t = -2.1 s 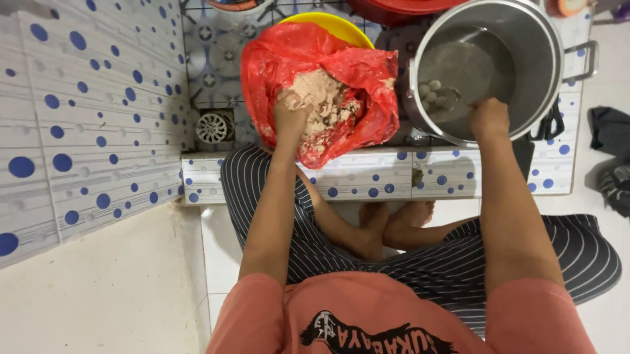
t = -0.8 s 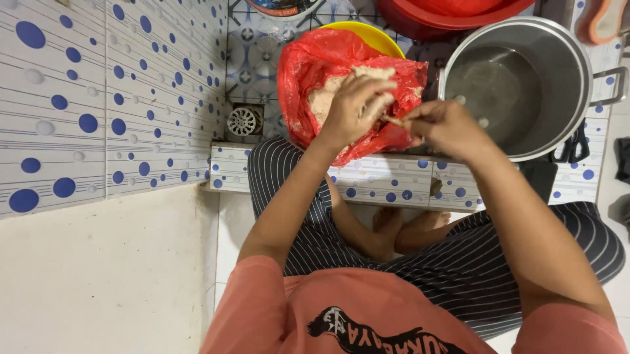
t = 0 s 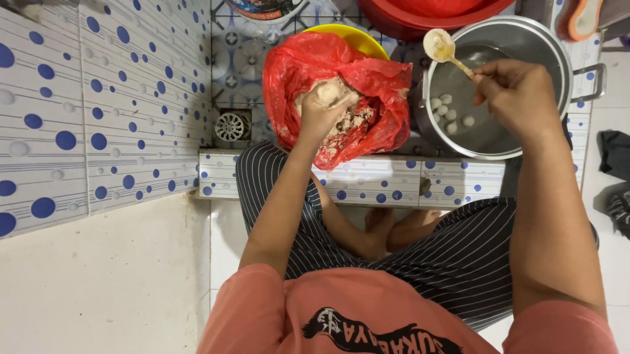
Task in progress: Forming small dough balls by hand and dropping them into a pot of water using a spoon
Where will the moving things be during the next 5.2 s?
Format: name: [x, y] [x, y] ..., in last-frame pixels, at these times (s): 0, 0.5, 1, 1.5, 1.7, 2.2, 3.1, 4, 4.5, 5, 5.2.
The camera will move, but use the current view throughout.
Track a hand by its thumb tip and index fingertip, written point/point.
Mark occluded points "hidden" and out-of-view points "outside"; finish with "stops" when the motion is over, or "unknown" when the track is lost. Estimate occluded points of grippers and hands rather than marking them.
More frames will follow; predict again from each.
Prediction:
small gold spoon: [450, 56] [455, 50] [457, 50] [456, 53] [458, 54] [456, 55] [452, 56] [364, 95] [360, 113] [443, 65] [475, 87]
small dough ball: hidden hidden hidden [334, 105] [338, 98] [337, 105] [337, 104] [341, 107] [347, 109] [433, 52] [468, 76]
left hand: [353, 98]/[340, 88] [365, 107]/[352, 91] [353, 95]/[349, 108] [359, 110]/[342, 97] [361, 110]/[349, 105] [363, 113]/[353, 98] [364, 112]/[353, 101] [373, 115]/[360, 104] [359, 120]/[352, 111] [343, 121]/[343, 115] [338, 118]/[336, 116]
right hand: [479, 78]/[471, 83] [483, 74]/[478, 76] [485, 74]/[479, 75] [485, 75]/[480, 78] [485, 75]/[479, 78] [484, 77]/[479, 78] [479, 77]/[474, 79] [406, 122]/[392, 113] [380, 131]/[375, 128] [463, 90]/[456, 86] [490, 98]/[486, 100]

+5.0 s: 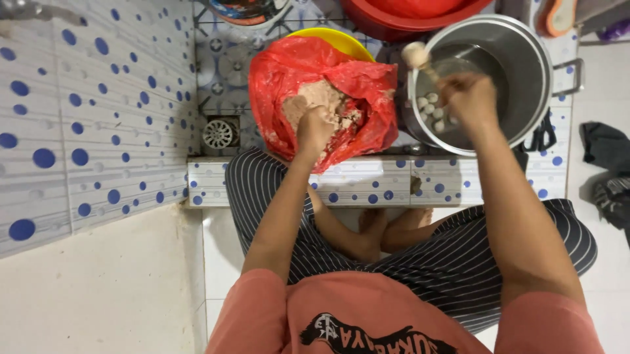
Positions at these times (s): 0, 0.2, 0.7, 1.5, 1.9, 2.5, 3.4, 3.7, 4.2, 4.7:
small gold spoon: [426, 67] [459, 86] [447, 110] [456, 87] [456, 82] [452, 80] [330, 126] [323, 146] [366, 123] [388, 108]
small dough ball: [415, 54] [451, 76] [436, 106] hidden hidden hidden hidden hidden hidden hidden
left hand: [330, 125]/[330, 119] [325, 122]/[323, 120] [321, 115]/[314, 115] [316, 117]/[308, 100] [318, 127]/[305, 118] [316, 142]/[316, 139] [303, 87]/[301, 89] [288, 90]/[287, 88] [301, 91]/[293, 84] [300, 72]/[316, 83]
right hand: [446, 91]/[440, 87] [473, 97]/[471, 99] [468, 120]/[468, 123] [467, 103]/[463, 104] [467, 103]/[462, 98] [466, 98]/[461, 94] [352, 147]/[349, 149] [346, 169]/[340, 157] [385, 145]/[377, 138] [406, 131]/[400, 124]

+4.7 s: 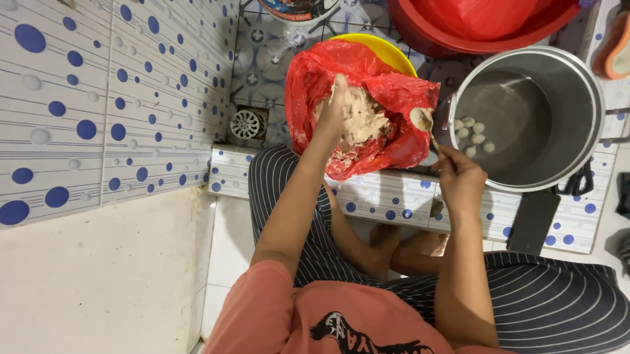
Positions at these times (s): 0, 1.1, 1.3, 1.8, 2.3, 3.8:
mass of beige dough: [358, 118] [360, 132] stops
handful of beige dough: hidden [360, 110] [362, 112] [360, 102] [358, 103] [368, 95]
left hand: [349, 83]/[361, 95] [379, 109]/[377, 104] [381, 123]/[375, 107] [368, 112]/[369, 100] [383, 113]/[373, 107] [392, 103]/[384, 88]

